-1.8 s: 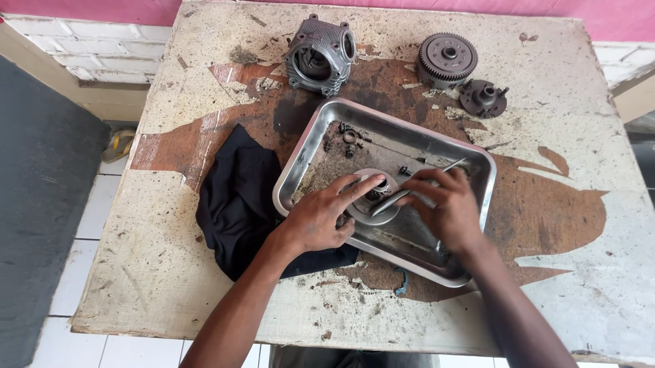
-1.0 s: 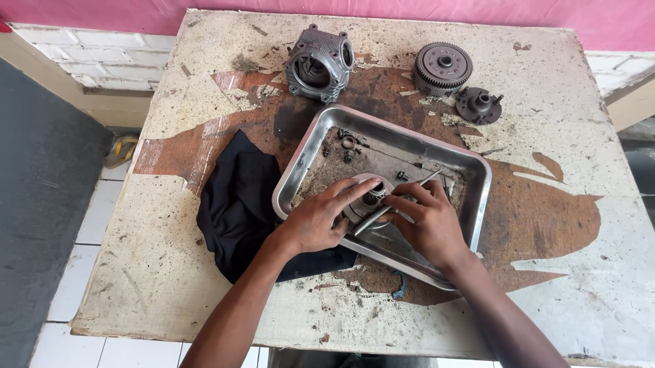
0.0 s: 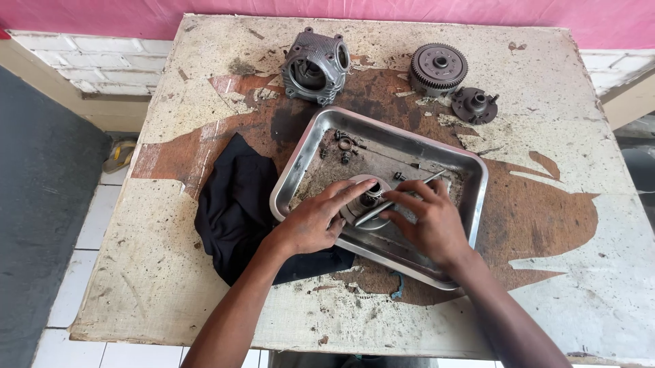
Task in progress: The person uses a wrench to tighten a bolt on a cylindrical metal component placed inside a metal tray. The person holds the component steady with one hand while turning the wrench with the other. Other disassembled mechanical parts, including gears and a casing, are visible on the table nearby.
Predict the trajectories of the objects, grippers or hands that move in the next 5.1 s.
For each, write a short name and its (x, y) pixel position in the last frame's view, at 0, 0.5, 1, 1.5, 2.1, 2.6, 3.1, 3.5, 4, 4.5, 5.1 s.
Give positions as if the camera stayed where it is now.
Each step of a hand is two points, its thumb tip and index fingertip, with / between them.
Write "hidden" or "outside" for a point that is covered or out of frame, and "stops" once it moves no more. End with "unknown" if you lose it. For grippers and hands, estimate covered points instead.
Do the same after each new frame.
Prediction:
curved metal wrench: (396, 200) (394, 202) (395, 201) (398, 200) (418, 187) (407, 188) (388, 202) (400, 197) (391, 202) (391, 201) (411, 190)
right hand: (384, 216)/(385, 200) (383, 219)/(395, 199) (384, 217)/(395, 198) (385, 217)/(397, 200) (404, 203)/(419, 184) (394, 205)/(405, 186) (374, 220)/(385, 203) (387, 214)/(398, 195) (379, 219)/(391, 199) (381, 218)/(392, 199) (400, 206)/(411, 186)

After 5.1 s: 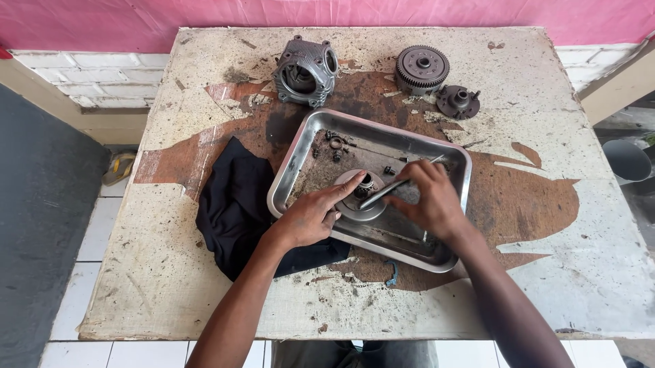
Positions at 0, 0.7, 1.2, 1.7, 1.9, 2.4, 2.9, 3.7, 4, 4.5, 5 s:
curved metal wrench: (399, 183) (389, 191) (384, 194) (383, 195) (392, 188) (393, 189) (395, 189) (433, 169) (412, 178) (393, 189) (418, 172)
right hand: (390, 199)/(399, 180) (378, 210)/(389, 190) (375, 212)/(382, 193) (370, 216)/(380, 194) (381, 205)/(391, 185) (382, 208)/(392, 187) (386, 211)/(394, 185) (418, 189)/(428, 167) (397, 193)/(401, 177) (384, 203)/(384, 191) (397, 187)/(406, 170)

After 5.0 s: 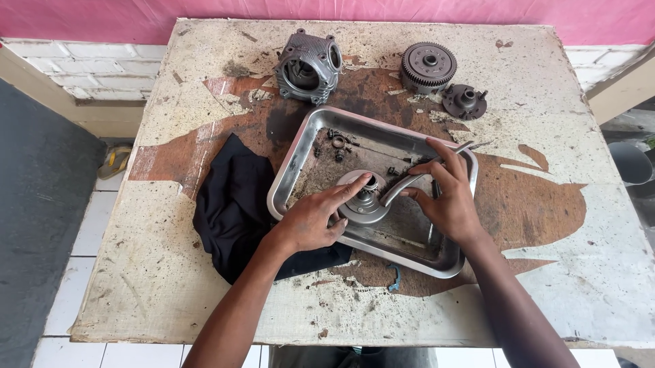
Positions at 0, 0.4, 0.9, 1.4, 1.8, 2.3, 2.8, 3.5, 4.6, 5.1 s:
curved metal wrench: (423, 174) (413, 175) (417, 170) (402, 183) (402, 191) (401, 187) (401, 190) (418, 175) (399, 191) (398, 191)
left hand: (340, 221)/(368, 173) (346, 220)/(366, 173) (350, 217)/(366, 174) (349, 203)/(364, 180) (348, 197)/(366, 185) (354, 201)/(373, 181) (361, 227)/(372, 177) stops
right hand: (401, 189)/(411, 172) (390, 192)/(401, 175) (394, 193)/(400, 176) (382, 205)/(387, 187) (383, 206)/(388, 185) (389, 204)/(389, 186) (384, 211)/(390, 192) (395, 192)/(408, 176) (382, 210)/(384, 196) (380, 209)/(378, 195)

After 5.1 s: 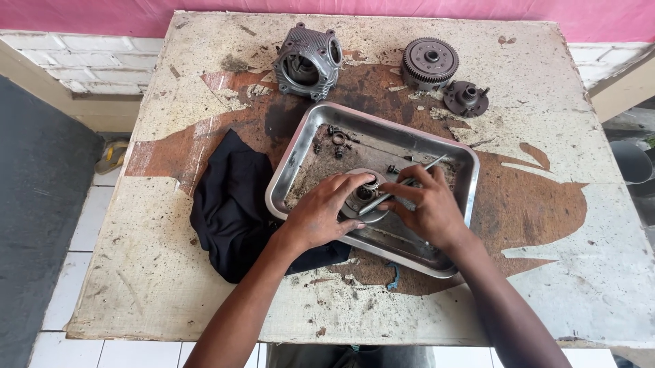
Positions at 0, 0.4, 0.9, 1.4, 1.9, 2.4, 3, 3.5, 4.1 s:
curved metal wrench: (399, 188) (397, 190) (400, 188) (397, 190) (400, 189) (411, 182) (401, 192) (394, 196) (402, 189)
right hand: (380, 206)/(379, 192) (380, 211)/(377, 194) (381, 211)/(381, 191) (378, 212)/(382, 190) (379, 208)/(391, 190) (387, 198)/(402, 181) (378, 209)/(391, 191) (373, 216)/(384, 197) (380, 207)/(392, 189)

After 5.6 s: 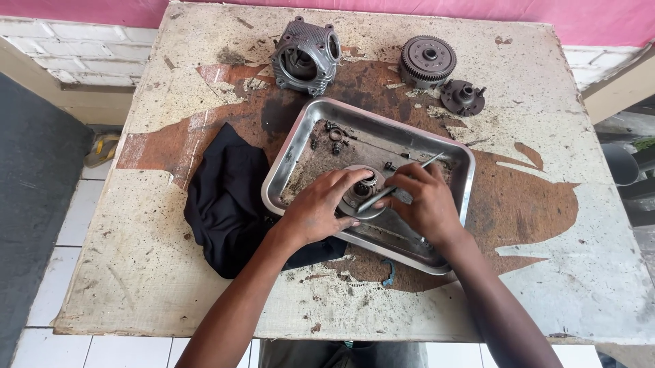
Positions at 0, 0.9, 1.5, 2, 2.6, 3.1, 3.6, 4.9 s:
curved metal wrench: (397, 185) (438, 162) (403, 181) (393, 190) (393, 187) (394, 186) (399, 183) (388, 195)
right hand: (377, 204)/(386, 190) (415, 176)/(427, 159) (382, 201)/(391, 185) (372, 208)/(381, 194) (376, 205)/(385, 189) (377, 204)/(384, 189) (379, 200)/(388, 186) (366, 216)/(377, 198)

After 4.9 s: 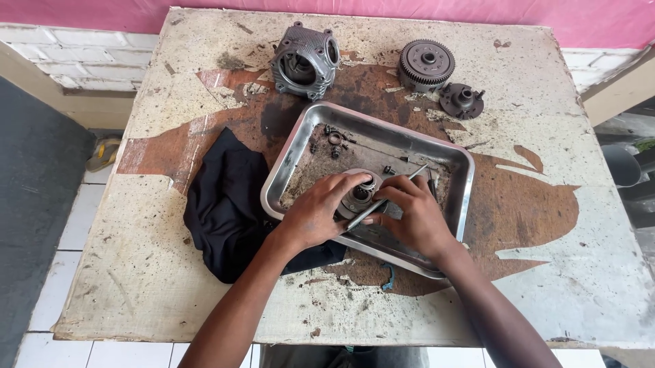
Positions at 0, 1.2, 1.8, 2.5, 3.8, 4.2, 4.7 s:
curved metal wrench: (386, 198) (403, 184) (407, 183) (400, 192) (396, 187) (407, 179) (413, 207)
right hand: (365, 219)/(375, 201) (378, 202)/(389, 185) (385, 198)/(393, 184) (373, 210)/(384, 194) (378, 202)/(381, 187) (391, 194)/(394, 179) (395, 187)/(400, 183)

